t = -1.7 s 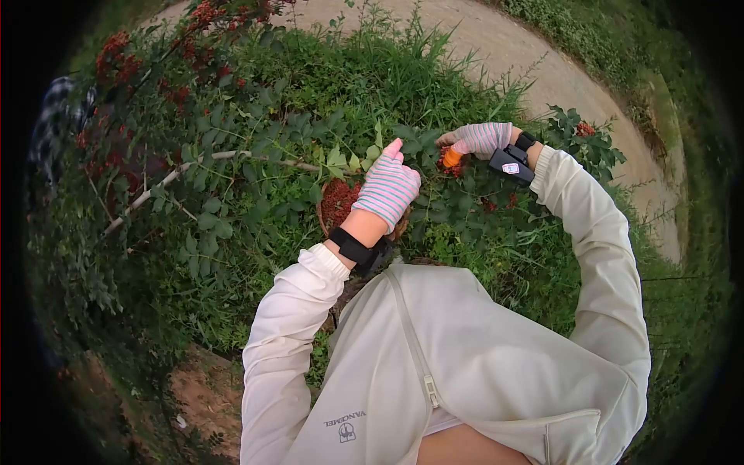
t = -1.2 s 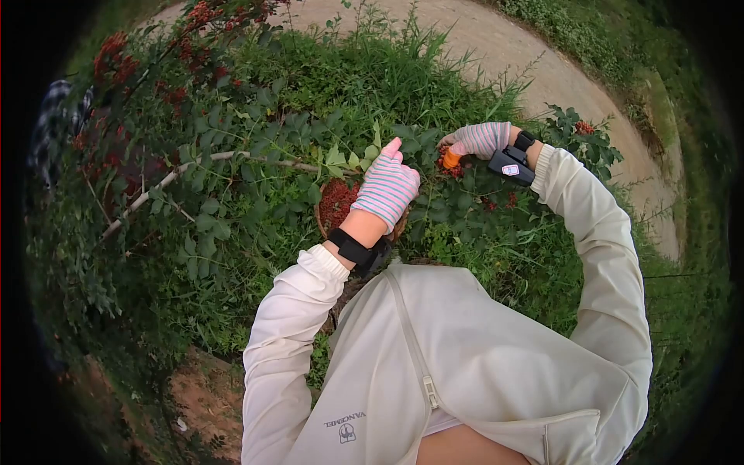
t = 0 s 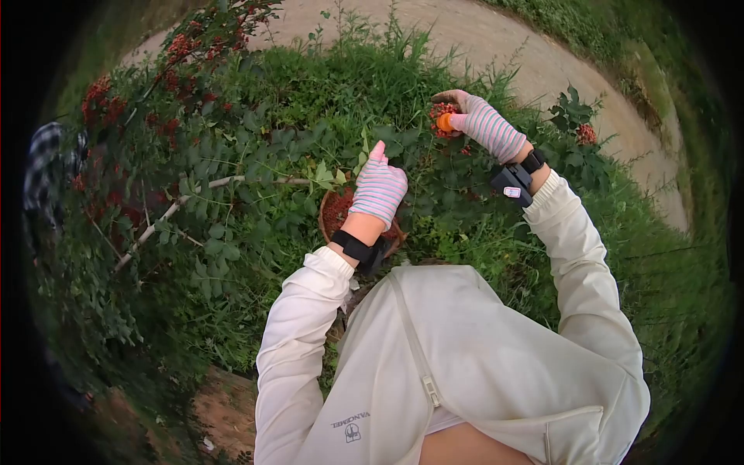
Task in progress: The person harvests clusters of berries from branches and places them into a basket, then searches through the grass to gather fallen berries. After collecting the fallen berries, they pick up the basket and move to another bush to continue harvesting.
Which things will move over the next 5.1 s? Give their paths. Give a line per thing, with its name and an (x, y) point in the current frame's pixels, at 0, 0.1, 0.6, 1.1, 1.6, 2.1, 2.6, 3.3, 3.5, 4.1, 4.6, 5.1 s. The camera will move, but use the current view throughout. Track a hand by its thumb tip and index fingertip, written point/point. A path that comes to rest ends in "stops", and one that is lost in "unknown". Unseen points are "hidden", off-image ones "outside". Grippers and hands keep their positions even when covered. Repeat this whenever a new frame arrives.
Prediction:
long leafy berry branch: (372, 174) (373, 173) (398, 139) (477, 110) (547, 112) (523, 79) (616, 107) (546, 115) (552, 108) (532, 88) (523, 81) (505, 78)
red berry cluster: (443, 120) (462, 126) hidden hidden hidden hidden hidden hidden hidden hidden hidden hidden
handful of red berry clusters: hidden hidden hidden hidden hidden hidden (616, 97) (575, 123) (598, 125) (581, 80) (547, 69) (536, 63)
left hand: (390, 189)/(382, 177) (392, 183)/(383, 173) (409, 166)/(409, 152) (485, 142)/(492, 127) (539, 117)/(542, 110) (520, 93)/(511, 71) (593, 125)/(619, 104) (554, 113)/(535, 98) (549, 108)/(556, 96) (528, 99)/(536, 87) (523, 95)/(525, 79) (506, 95)/(506, 78)
right hand: (446, 128)/(439, 103) (469, 125)/(455, 105) (399, 214)/(397, 212) (489, 124)/(486, 103) (502, 94)/(501, 89) (625, 124)/(577, 93) (635, 116)/(612, 77) (587, 128)/(565, 100) (606, 132)/(590, 102) (586, 81)/(573, 54) (554, 79)/(536, 55) (549, 79)/(520, 55)

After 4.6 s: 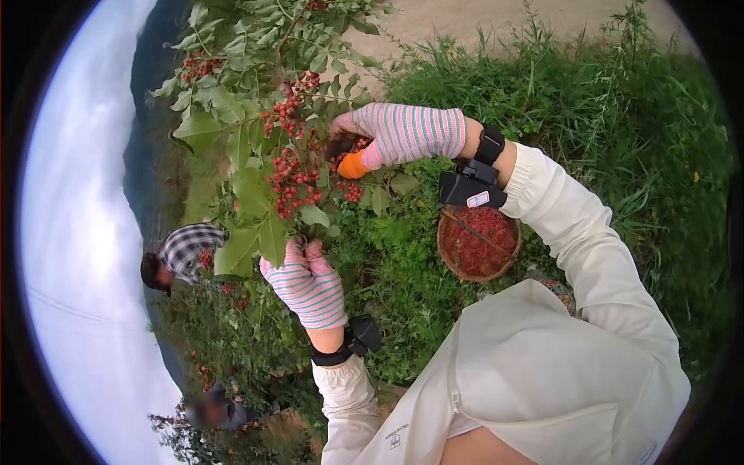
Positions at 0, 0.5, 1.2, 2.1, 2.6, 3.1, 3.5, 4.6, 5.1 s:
long leafy berry branch: (307, 228) (307, 227) (319, 214) (312, 227) (321, 230) (377, 201) (377, 203) (375, 199) (372, 198)
handful of red berry clusters: (355, 149) (350, 148) (362, 133) hidden hidden hidden hidden hidden hidden
small red berry cluster: hidden hidden hidden hidden hidden hidden hidden (389, 140) (410, 164)
left hand: (309, 244)/(295, 238) (315, 239)/(300, 234) (328, 219)/(320, 227) (323, 231)/(312, 233) (332, 240)/(318, 235) (379, 223)/(372, 221) (382, 223)/(372, 222) (374, 219)/(370, 212) (371, 215)/(366, 212)
right hand: (352, 167)/(340, 142) (356, 166)/(340, 149) (357, 142)/(373, 142) (441, 195)/(437, 171) (387, 148)/(370, 116) (413, 202)/(381, 169) (396, 193)/(410, 133) (408, 179)/(411, 141) (404, 158)/(414, 140)

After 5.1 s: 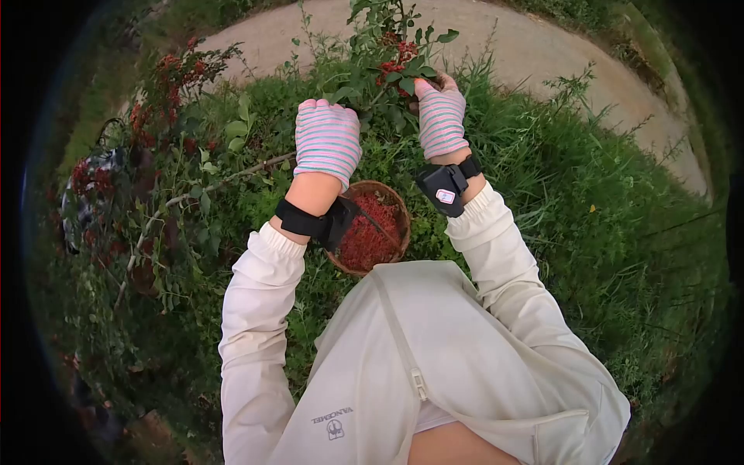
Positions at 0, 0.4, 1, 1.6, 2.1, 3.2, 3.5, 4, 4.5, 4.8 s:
long leafy berry branch: (346, 116) (337, 118) (335, 142) (321, 185) (321, 185) (327, 127) (317, 115) (327, 122) (319, 142) (309, 156)
small red berry cluster: (416, 91) (418, 127) (366, 168) (372, 188) (364, 175) hidden hidden hidden hidden hidden
left hand: (346, 130)/(341, 126) (335, 126)/(327, 118) (347, 141)/(346, 134) (383, 211)/(361, 195) (289, 309)/(263, 289) (268, 148)/(260, 153) (256, 137)/(245, 143) (260, 145)/(246, 146) (265, 156)/(258, 158) (279, 167)/(266, 165)
right hand: (416, 82)/(425, 74) (430, 136)/(435, 113) (385, 152)/(375, 151) (384, 200)/(379, 184) (383, 159)/(372, 161) (383, 177)/(390, 165) (480, 76)/(474, 54) (495, 49)/(507, 4) (495, 67)/(480, 50) (494, 89)/(478, 74)

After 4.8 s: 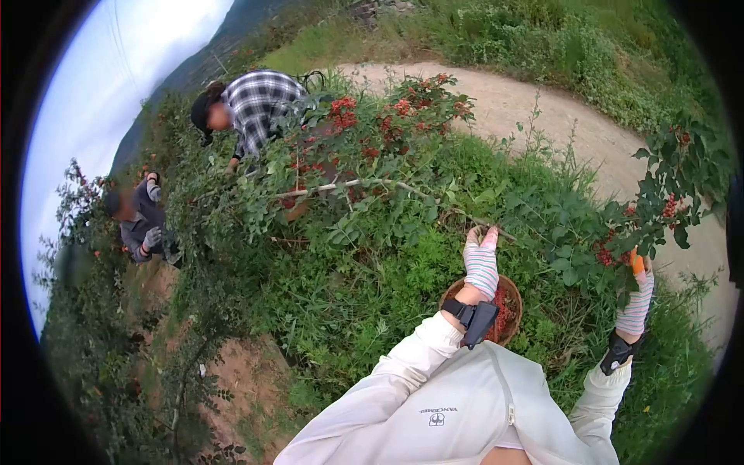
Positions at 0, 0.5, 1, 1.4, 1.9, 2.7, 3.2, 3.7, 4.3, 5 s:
long leafy berry branch: (511, 238) (511, 243) (527, 237) (521, 217) (485, 171) (611, 260) (600, 280) (586, 296) (585, 295) (596, 283)
bunch of red berries: hidden hidden (635, 206) (635, 206) (635, 206) (635, 206) (635, 206) (558, 217) (569, 239) (560, 235)
left hand: (492, 232)/(480, 222) (493, 233)/(468, 230) (499, 221)/(474, 213) (479, 199)/(475, 202) (458, 163)/(461, 164) (609, 268)/(611, 242) (603, 279)/(599, 268) (581, 303)/(575, 301) (577, 308)/(569, 302) (592, 290)/(584, 284)
right hand: (642, 267)/(639, 249) (629, 292)/(616, 282) (565, 299)/(575, 289) (666, 259)/(662, 222) (696, 223)/(703, 180) (665, 241)/(665, 207) (646, 275)/(647, 251) (637, 260)/(636, 249) (659, 285)/(643, 261) (627, 268)/(628, 248)

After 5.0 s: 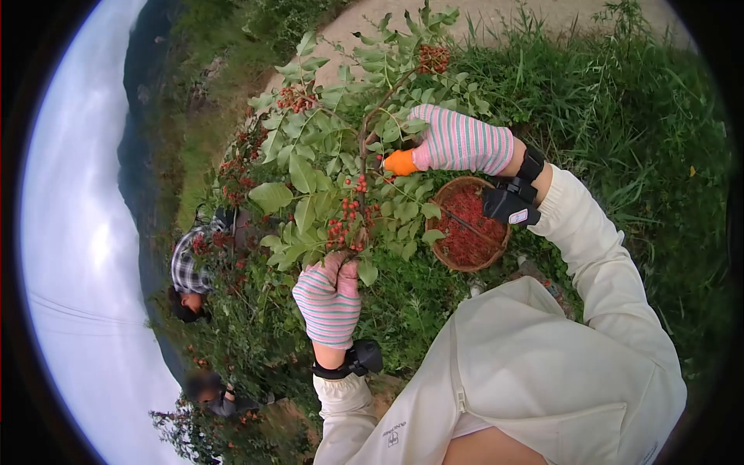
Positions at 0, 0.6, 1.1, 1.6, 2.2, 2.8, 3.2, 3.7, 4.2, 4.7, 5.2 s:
long leafy berry branch: (352, 248) (346, 237) (352, 236) (356, 239) (366, 224) (375, 236) (366, 233) (373, 234) (329, 240) (294, 243) (284, 245)
bunch of red berries: (386, 160) (436, 143) (406, 151) hidden hidden hidden hidden hidden hidden hidden hidden
small red berry sprig: hidden hidden hidden hidden (367, 182) (374, 186) (441, 155) (378, 196) (429, 161) hidden hidden
left hand: (354, 259)/(346, 259) (347, 244)/(341, 241) (359, 242)/(350, 239) (364, 244)/(355, 240) (369, 231)/(360, 224) (375, 242)/(366, 239) (367, 240)/(359, 237) (373, 241)/(365, 238) (331, 249)/(326, 248) (290, 257)/(297, 262) (285, 261)/(286, 255)
right hand: (406, 165)/(397, 136) (434, 118)/(417, 111) (378, 173)/(334, 130) (362, 174)/(320, 169) (447, 186)/(437, 165) (377, 187)/(348, 185) (428, 175)/(423, 141) (395, 182)/(347, 196) (423, 180)/(411, 148) (325, 254)/(313, 194) (316, 225)/(294, 170)

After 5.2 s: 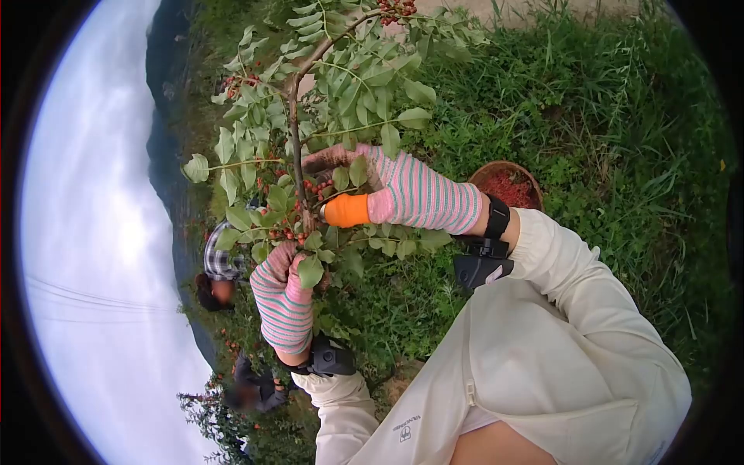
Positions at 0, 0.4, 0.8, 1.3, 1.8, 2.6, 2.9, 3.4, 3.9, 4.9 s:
long leafy berry branch: (306, 238) (307, 232) (311, 225) (321, 220) (325, 227) (319, 212) (352, 211) (405, 227) (406, 245) (413, 248)
small red berry cluster: (319, 189) (318, 185) (321, 179) (326, 177) (329, 181) (460, 161) hidden hidden hidden hidden
left hand: (306, 254)/(309, 247) (306, 253)/(306, 245) (306, 242)/(308, 235) (325, 233)/(323, 242) (328, 235)/(324, 247) (319, 221)/(329, 230) (356, 217)/(356, 220) (408, 239)/(399, 242) (412, 258)/(404, 259) (417, 257)/(406, 260)
right hand: (336, 219)/(313, 162) (348, 199)/(318, 155) (346, 188)/(321, 147) (351, 190)/(348, 149) (362, 198)/(329, 149) (464, 173)/(462, 151) (445, 136)/(435, 102) (425, 202)/(359, 195) (428, 227)/(379, 201) (425, 239)/(386, 216)

